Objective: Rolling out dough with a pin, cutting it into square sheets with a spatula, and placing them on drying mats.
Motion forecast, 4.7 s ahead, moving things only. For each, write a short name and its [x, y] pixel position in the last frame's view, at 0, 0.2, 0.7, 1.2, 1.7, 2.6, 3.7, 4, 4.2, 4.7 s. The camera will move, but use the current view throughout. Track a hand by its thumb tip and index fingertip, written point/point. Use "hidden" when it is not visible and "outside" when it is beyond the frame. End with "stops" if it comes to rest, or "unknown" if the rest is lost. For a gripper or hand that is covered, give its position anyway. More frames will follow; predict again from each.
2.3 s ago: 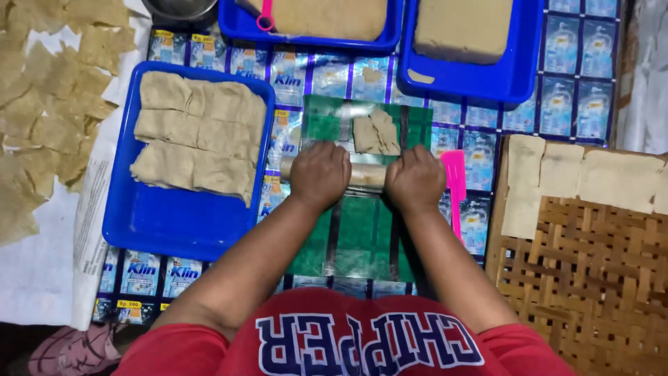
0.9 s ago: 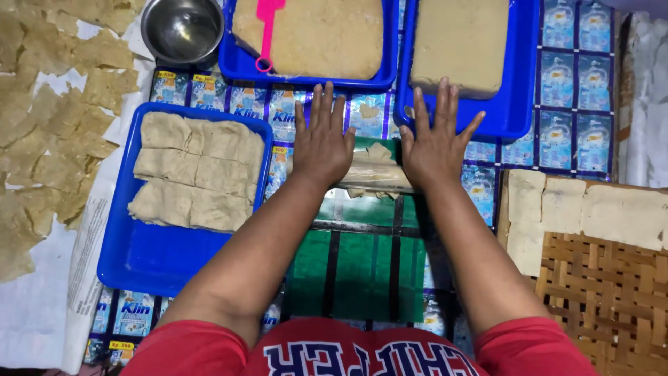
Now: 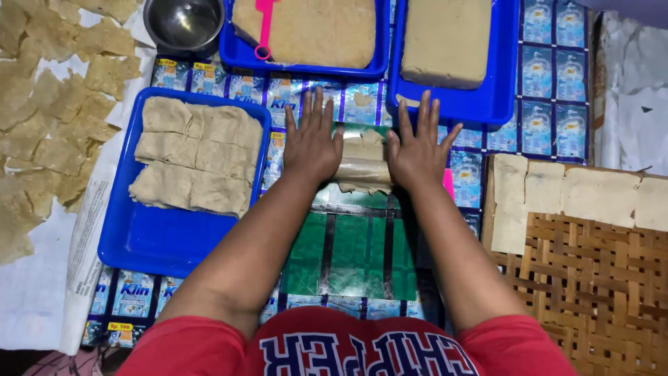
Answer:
wooden rolling pin: [363, 171] [358, 183] [347, 213] [357, 178] [353, 190] [360, 181] [361, 166] [358, 170] [356, 202] [356, 175]
ragged piece of dough: [364, 160] [361, 166] [360, 181] [361, 184] [358, 179] [364, 190] [368, 183] [367, 184] [363, 177] [362, 181]
left hand: [341, 129]/[330, 102] [335, 154]/[328, 125] [332, 212]/[327, 181] [336, 136]/[327, 111] [332, 164]/[326, 137] [335, 139]/[325, 111] [333, 114]/[315, 87] [334, 187]/[333, 154] [333, 217]/[333, 184] [334, 147]/[326, 120]
right hand: [389, 131]/[403, 102] [386, 157]/[394, 125] [381, 216]/[400, 185] [388, 139]/[397, 110] [385, 171]/[402, 143] [391, 144]/[402, 114] [401, 118]/[410, 95] [396, 190]/[389, 161] [399, 214]/[390, 191] [382, 152]/[393, 124]

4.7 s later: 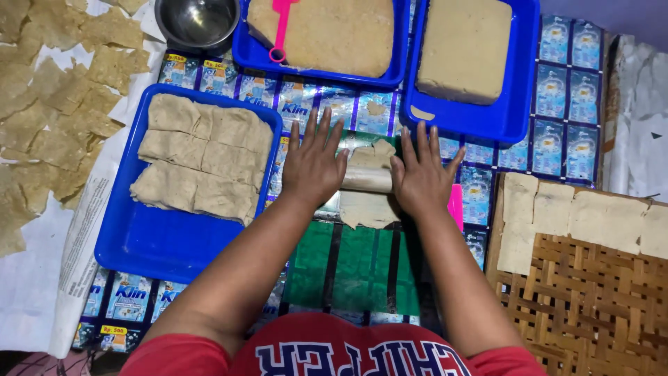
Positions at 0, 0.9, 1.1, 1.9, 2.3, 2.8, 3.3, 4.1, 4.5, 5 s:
wooden rolling pin: [365, 179] [367, 237] [342, 202] [302, 194] [302, 192] stops
pink plastic spatula: [456, 217] [453, 259] [456, 242] [394, 288] [389, 277] [394, 238] [456, 240] [412, 244] [367, 249] [327, 304]
left hand: [347, 149]/[340, 121] [325, 245]/[322, 222] [320, 247]/[302, 212] [305, 247]/[310, 225] stops
right hand: [393, 157]/[406, 130] [460, 233]/[460, 221] [448, 232]/[462, 211] [401, 257]/[411, 257] [398, 250]/[407, 250] [403, 218]/[413, 219] [461, 231]/[466, 228] [423, 230]/[423, 226] [381, 227]/[387, 225] [344, 279]/[355, 277]

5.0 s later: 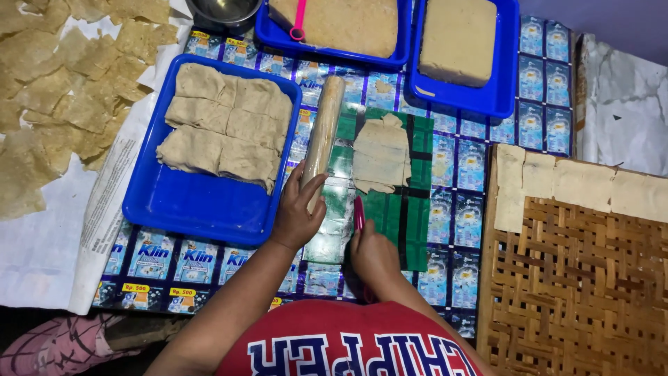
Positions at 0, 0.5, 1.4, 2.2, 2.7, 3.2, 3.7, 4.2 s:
pink plastic spatula: [360, 228] [359, 207] [443, 177] [440, 164] [413, 156] [415, 147] [435, 197] [444, 150]
right hand: [354, 235]/[362, 236] [358, 210]/[363, 211] [441, 187]/[441, 169] [441, 168]/[441, 169] [412, 160]/[413, 159] [413, 156]/[415, 150] [428, 202]/[420, 190] [438, 147]/[443, 147]

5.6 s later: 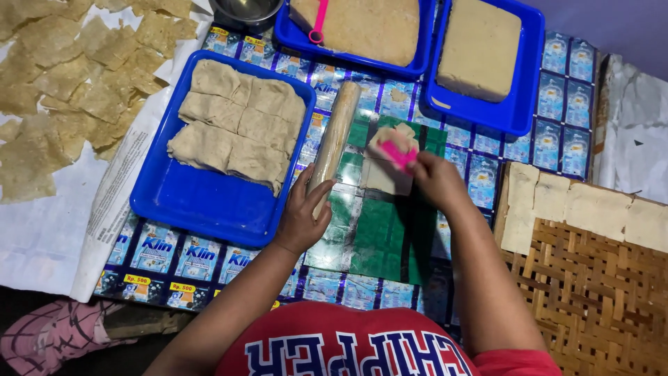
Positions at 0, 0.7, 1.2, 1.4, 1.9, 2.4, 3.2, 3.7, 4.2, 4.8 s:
pink plastic spatula: [413, 166] [415, 210] [414, 206] [406, 207] [414, 206] [429, 217] [419, 210] stops
rectangular dough sheet: [387, 178] [387, 178] [398, 178] [403, 181] [393, 185] [412, 200] [515, 245] [540, 240] stops
left hand: [328, 202]/[337, 181] [359, 193]/[361, 172] [390, 172]/[395, 170] [392, 167]/[396, 170] [390, 175]/[387, 173] [420, 199]/[422, 189] [516, 229]/[523, 224] [566, 225]/[583, 212] [571, 226]/[581, 215] [580, 223]/[583, 217]
right hand: [412, 168]/[411, 167] [409, 213]/[410, 221] [417, 207]/[412, 218] [404, 208]/[402, 217] [416, 229]/[421, 219] [434, 233]/[423, 223] [571, 281]/[556, 271] [588, 274]/[569, 258] [599, 272]/[577, 257] [605, 293]/[577, 273]

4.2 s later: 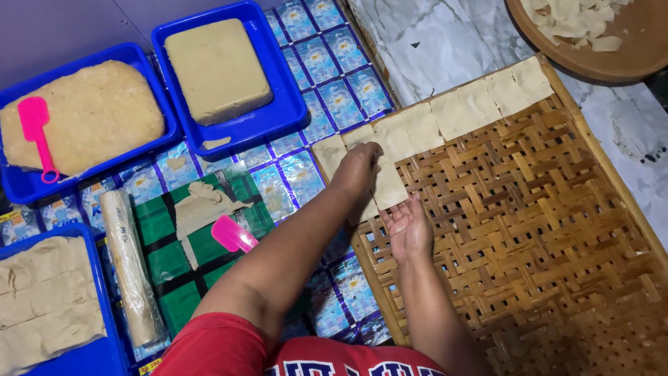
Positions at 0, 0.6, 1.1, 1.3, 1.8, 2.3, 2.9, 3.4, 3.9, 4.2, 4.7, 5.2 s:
wooden rolling pin: [130, 266] [130, 266] [130, 266] [130, 266] [120, 257] [124, 256] [121, 260] [123, 260] [124, 258] [126, 256] [136, 250] [187, 218]
pink plastic spatula: [248, 245] [248, 245] [248, 245] [249, 244] [235, 255] [191, 224] [256, 250] [240, 211] [232, 174] [218, 190] [215, 223] [230, 308]
ragged piece of dough: [204, 208] [204, 208] [204, 208] [204, 208] [204, 208] [192, 203] [179, 217] [181, 216] [189, 201] [187, 212] [200, 215] [201, 222]
rectangular dough sheet: [387, 184] [386, 186] [371, 190] stops
left hand: [379, 167]/[379, 152] [375, 164]/[375, 158] [206, 268]/[211, 259] [141, 321]/[138, 310] [143, 339]/[130, 319] [145, 337]/[133, 315] [149, 341]/[136, 321] [148, 340]/[137, 319] [154, 331]/[135, 308] [155, 327]/[135, 305] [157, 290]/[105, 279] [150, 272]/[133, 238]
right hand: [422, 193]/[405, 188] [428, 213]/[410, 204] [325, 250]/[319, 251] [244, 293]/[245, 266] [236, 279]/[221, 260] [188, 244]/[181, 229] [250, 259]/[248, 248] [251, 233]/[239, 220] [225, 175]/[221, 180] [225, 191]/[213, 190] [225, 237]/[200, 228] [194, 211]/[188, 193]

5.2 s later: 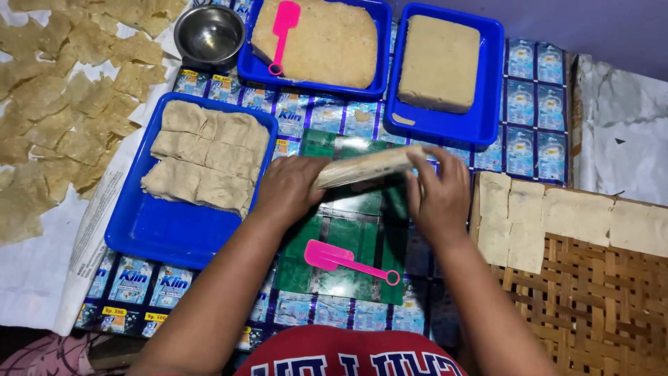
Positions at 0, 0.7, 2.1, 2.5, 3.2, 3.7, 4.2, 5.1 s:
wooden rolling pin: [355, 170] [358, 174] [356, 190] [366, 188] [344, 203] [355, 177] [348, 185] [342, 213]
ragged piece of dough: [362, 180] [358, 187] [374, 186] [378, 182] [354, 183] [351, 194] [346, 176] [343, 192]
left hand: [320, 195]/[329, 162] [334, 148]/[328, 153] [373, 156]/[381, 128] [387, 128]/[385, 100] [328, 165]/[326, 139] [327, 146]/[322, 115] [316, 165]/[316, 136] [316, 192]/[312, 167]
right hand: [408, 172]/[409, 156] [389, 162]/[396, 169] [364, 223]/[385, 197] [376, 231]/[392, 199] [363, 232]/[360, 200] [383, 148]/[388, 127] [374, 174]/[377, 150] [368, 200]/[371, 177]

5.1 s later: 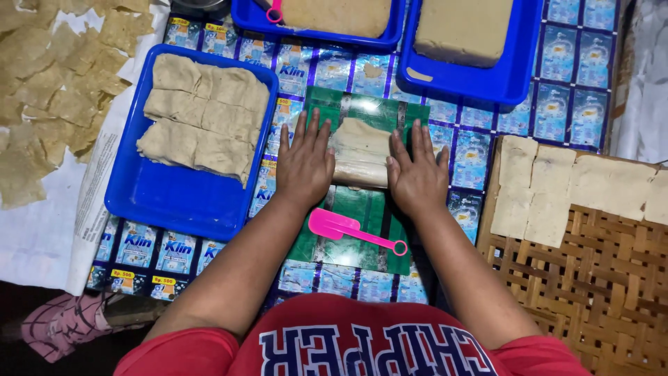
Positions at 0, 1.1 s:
wooden rolling pin: [359, 172] [362, 140]
ragged piece of dough: [361, 149] [361, 163]
left hand: [331, 149]/[328, 121] [333, 77]/[321, 44]
right hand: [389, 158]/[394, 132] [400, 92]/[417, 72]

